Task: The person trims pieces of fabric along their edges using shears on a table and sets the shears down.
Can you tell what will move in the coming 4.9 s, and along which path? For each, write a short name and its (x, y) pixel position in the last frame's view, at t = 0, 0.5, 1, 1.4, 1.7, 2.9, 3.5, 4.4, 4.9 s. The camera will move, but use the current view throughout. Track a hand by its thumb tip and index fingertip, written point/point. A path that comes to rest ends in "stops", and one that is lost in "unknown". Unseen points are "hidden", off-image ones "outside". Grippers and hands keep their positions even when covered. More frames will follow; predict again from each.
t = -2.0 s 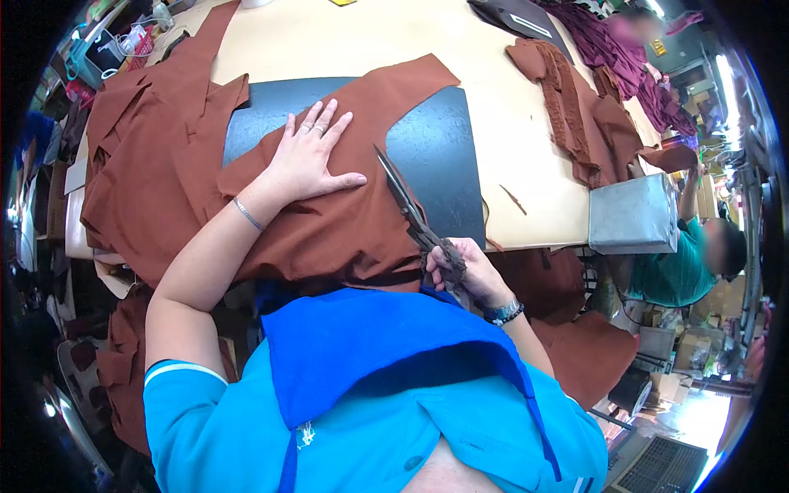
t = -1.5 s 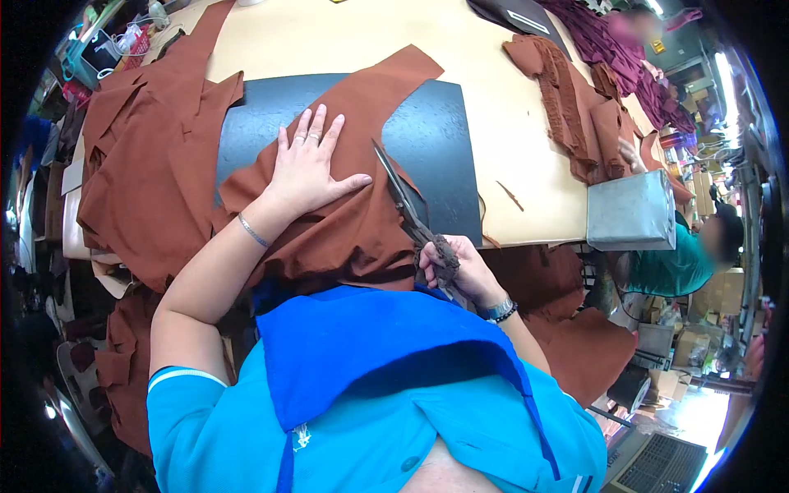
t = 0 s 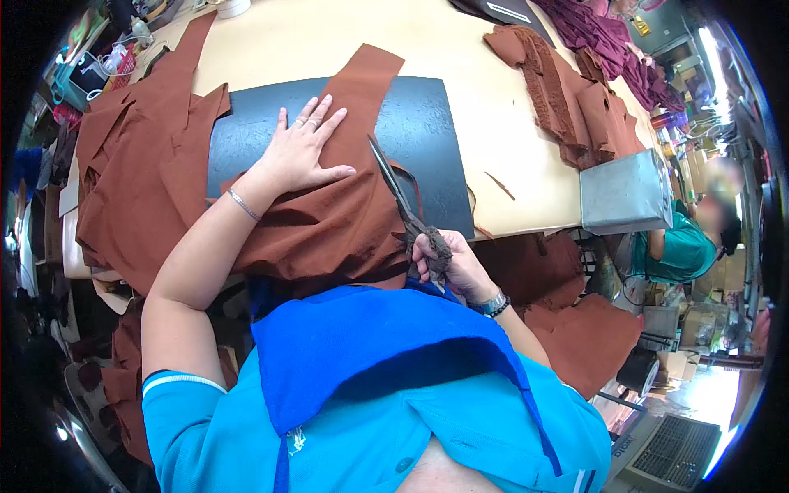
large metal shears with cloth-wrapped handles: (412, 222) (412, 223) (411, 221) (414, 216) (414, 216) (418, 214) stops
rust-brown fabric piece: (327, 203) (333, 212) (332, 205) (333, 205) (336, 209) (347, 226) (356, 236) (364, 246) (374, 231)
left hand: (348, 172)/(340, 110) (358, 179)/(341, 118) (351, 137)/(335, 120) (363, 154)/(354, 102) unknown
right hand: (420, 236)/(417, 256) (418, 236)/(417, 255) (418, 234)/(417, 254) (419, 230)/(415, 251) (419, 230)/(413, 248) (419, 228)/(414, 249) (424, 226)/(416, 250) stops

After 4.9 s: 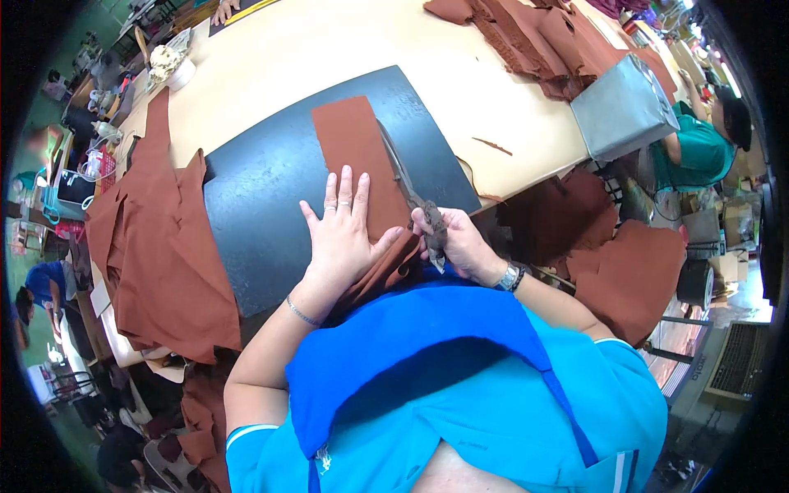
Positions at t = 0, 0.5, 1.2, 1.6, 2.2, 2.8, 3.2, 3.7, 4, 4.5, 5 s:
large metal shears with cloth-wrapped handles: (415, 200) (443, 185) (471, 183) (468, 182) (473, 182) (468, 175) (455, 168) (442, 161) (442, 160) (454, 135) (514, 117)
rust-brown fabric piece: (380, 234) (365, 238) (347, 239) (346, 239) (346, 242) (344, 242) (342, 242) (340, 243) (339, 244) (337, 245) (307, 187)
left hand: (392, 230)/(361, 176) (374, 167)/(359, 133) (350, 236)/(364, 197) stops
right hand: (419, 210)/(416, 233) (465, 191)/(453, 221) (492, 195)/(503, 211) (489, 195)/(493, 203) (500, 199)/(506, 206) (486, 189)/(494, 196) (470, 178)/(480, 185) (460, 172)/(464, 178) (461, 173)/(467, 180) (474, 147)/(483, 158) (511, 123)/(505, 127)

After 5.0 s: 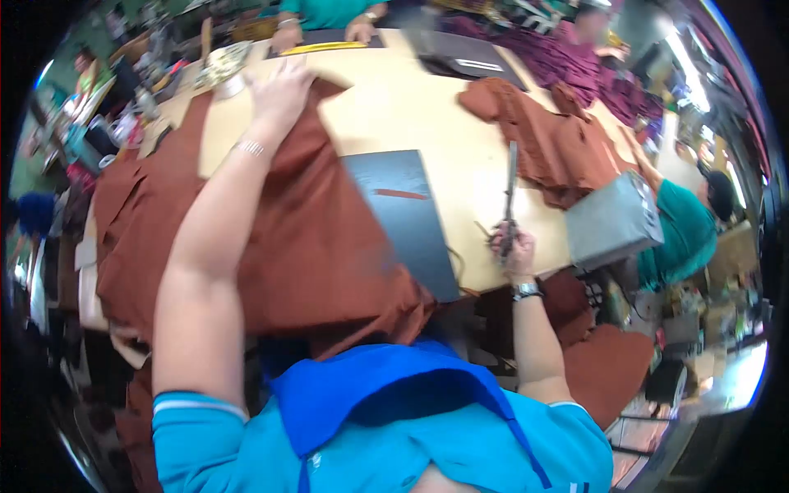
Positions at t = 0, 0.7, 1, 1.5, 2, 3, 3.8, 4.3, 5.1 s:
large metal shears with cloth-wrapped handles: (509, 219) (509, 210) (508, 210) (507, 212) (505, 191) (493, 200) stops
rust-brown fabric piece: (314, 240) (284, 226) (273, 221) (281, 227) (159, 168) (155, 243) stops
rust-brown fabric piece: (609, 370) (609, 370) (609, 370) (609, 370) (609, 370) (609, 370) (597, 377) (398, 164) (385, 194)
right hand: (505, 225)/(498, 228) (504, 222)/(500, 230) (506, 222)/(501, 229) (503, 219)/(498, 228) (505, 213)/(509, 219) (475, 350)/(476, 332) (599, 358)/(596, 363) (369, 227)/(362, 220) (444, 222)/(444, 217)

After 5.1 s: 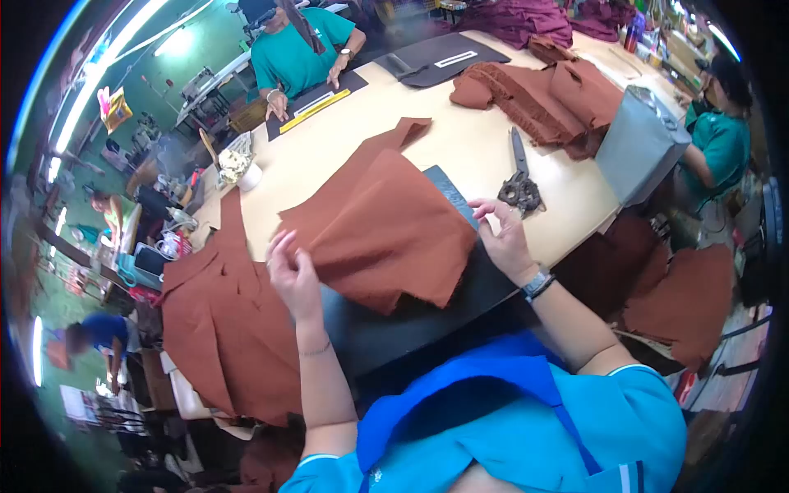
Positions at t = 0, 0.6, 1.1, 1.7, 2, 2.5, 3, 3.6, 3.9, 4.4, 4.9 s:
large metal shears with cloth-wrapped handles: (520, 177) (520, 177) (520, 177) (520, 177) (520, 177) (520, 177) (520, 177) (524, 179) (526, 210) (480, 285) (477, 278)
rust-brown fabric piece: (382, 228) (348, 277) (314, 236) (374, 268) (379, 273) (344, 238) (353, 248) (336, 246) (334, 253) stops
left hand: (300, 251)/(294, 233) (345, 297)/(314, 267) (342, 255)/(300, 231) (357, 297)/(319, 265) (363, 307)/(321, 264) (342, 254)/(294, 243) (369, 269)/(332, 231) (397, 234)/(377, 215) (420, 264)/(397, 226) (415, 264)/(407, 237) unknown
right hand: (479, 221)/(477, 216) (444, 269)/(440, 233) (451, 259)/(448, 226) (462, 229)/(488, 189) (460, 233)/(478, 192) (446, 256)/(449, 224) (457, 237)/(463, 214) (522, 192)/(535, 191) (535, 223)/(528, 226) (517, 290)/(498, 321) (488, 288)/(491, 302)

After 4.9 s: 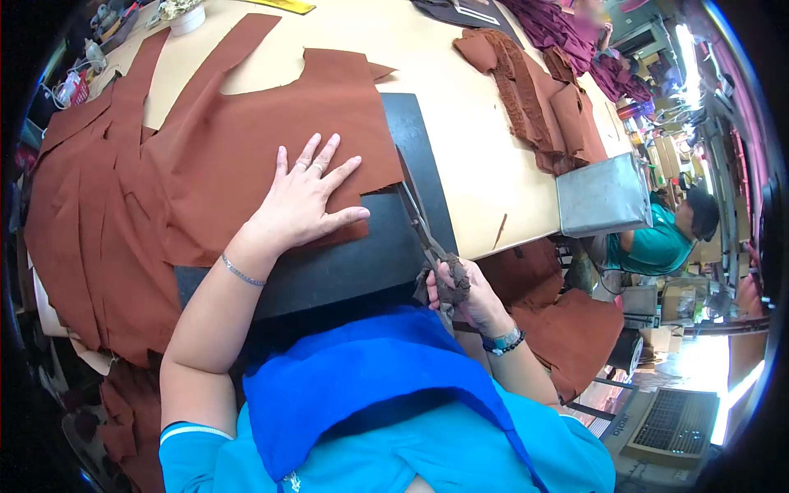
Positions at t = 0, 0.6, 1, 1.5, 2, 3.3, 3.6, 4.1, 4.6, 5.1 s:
large metal shears with cloth-wrapped handles: (430, 248) (431, 249) (432, 246) (430, 229) (429, 216) (433, 193) (432, 200) (433, 211) (430, 216) (433, 200)
rust-brown fabric piece: (275, 154) (274, 156) (274, 157) hidden hidden (287, 167) hidden hidden hidden (286, 169)
right hand: (441, 265)/(431, 279) (439, 267)/(436, 280) (438, 262)/(435, 275) (438, 242)/(432, 260) (443, 224)/(432, 249) (443, 195)/(431, 223) (444, 204)/(432, 227) (449, 214)/(433, 241) (440, 222)/(429, 243) (451, 201)/(429, 229)

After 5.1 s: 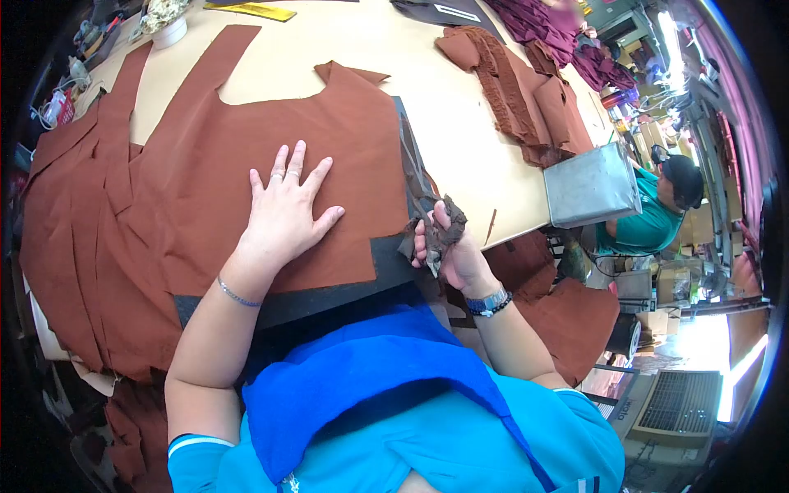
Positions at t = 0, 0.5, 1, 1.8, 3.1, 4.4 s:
large metal shears with cloth-wrapped handles: (423, 201) (423, 220) (421, 208) (418, 186) (479, 175) (469, 225)
rust-brown fabric piece: (276, 179) (278, 181) (278, 182) (278, 183) (370, 210) (226, 191)
right hand: (441, 201)/(421, 230) (442, 225)/(424, 252) (431, 216)/(422, 237) (426, 190)/(418, 212) (475, 202)/(483, 196) (479, 247)/(470, 256)

